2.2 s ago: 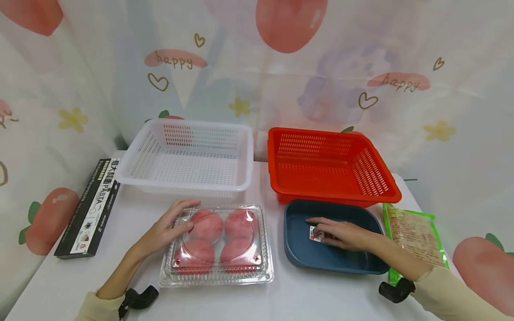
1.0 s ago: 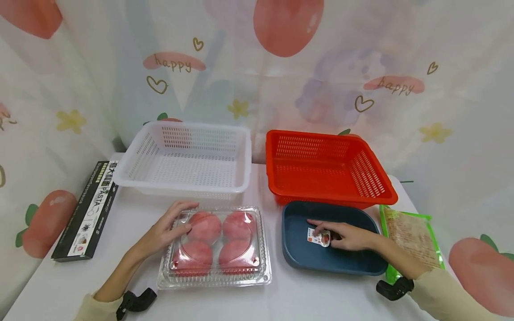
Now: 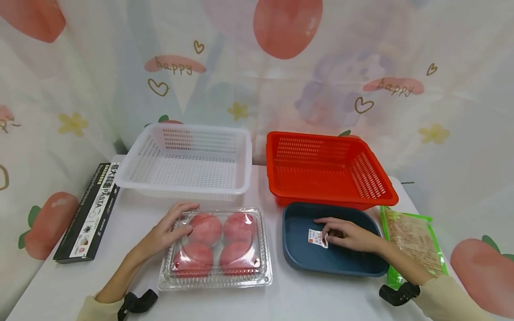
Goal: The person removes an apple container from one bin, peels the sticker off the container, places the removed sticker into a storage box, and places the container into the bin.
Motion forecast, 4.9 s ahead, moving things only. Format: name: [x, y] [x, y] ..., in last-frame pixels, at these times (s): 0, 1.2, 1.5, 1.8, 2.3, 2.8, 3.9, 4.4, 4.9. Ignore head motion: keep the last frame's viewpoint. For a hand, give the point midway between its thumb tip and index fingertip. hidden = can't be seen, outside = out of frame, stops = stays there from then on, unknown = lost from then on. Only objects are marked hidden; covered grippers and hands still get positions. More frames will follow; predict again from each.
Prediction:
left hand: [205, 215] [205, 215] [205, 215] [205, 214] [205, 215] [205, 215] [205, 215] [196, 229] [196, 232]
right hand: [332, 239] [340, 242] [340, 243] [341, 244] [341, 243] [335, 237] [256, 218] [256, 229] [256, 230]

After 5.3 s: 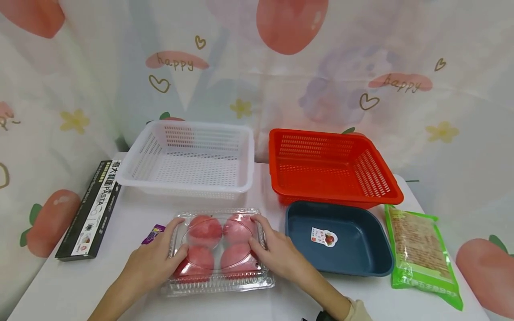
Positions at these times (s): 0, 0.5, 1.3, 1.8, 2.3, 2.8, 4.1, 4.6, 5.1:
clear plastic container of red apples: [218, 251] [218, 250] [218, 250] [218, 250] [217, 250] [216, 252] [213, 233] [209, 224] [207, 209]
left hand: [198, 231] [198, 231] [198, 228] [199, 227] [197, 224] [191, 226] [169, 213] [165, 205] [163, 189]
right hand: [258, 227] [261, 225] [260, 226] [260, 225] [260, 223] [262, 225] [271, 206] [269, 198] [268, 186]

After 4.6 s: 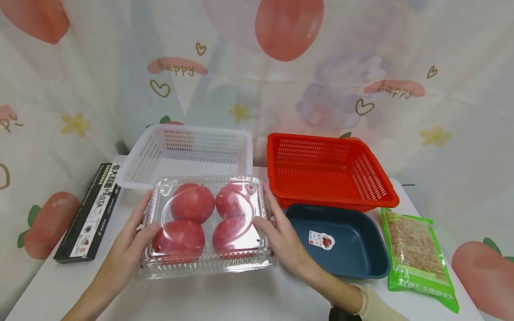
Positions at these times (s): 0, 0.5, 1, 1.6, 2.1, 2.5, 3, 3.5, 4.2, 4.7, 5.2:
clear plastic container of red apples: [208, 224] [206, 209] [206, 190] [199, 165] [196, 151] [196, 151] [193, 154] [192, 157] [192, 162] stops
left hand: [164, 205] [163, 190] [166, 171] [164, 146] [167, 133] [170, 133] [170, 138] [168, 140] [171, 149] [172, 152] [173, 154]
right hand: [267, 199] [266, 188] [263, 172] [253, 150] [246, 136] [238, 139] [234, 142] [233, 144] [231, 151] [232, 153] [232, 155]

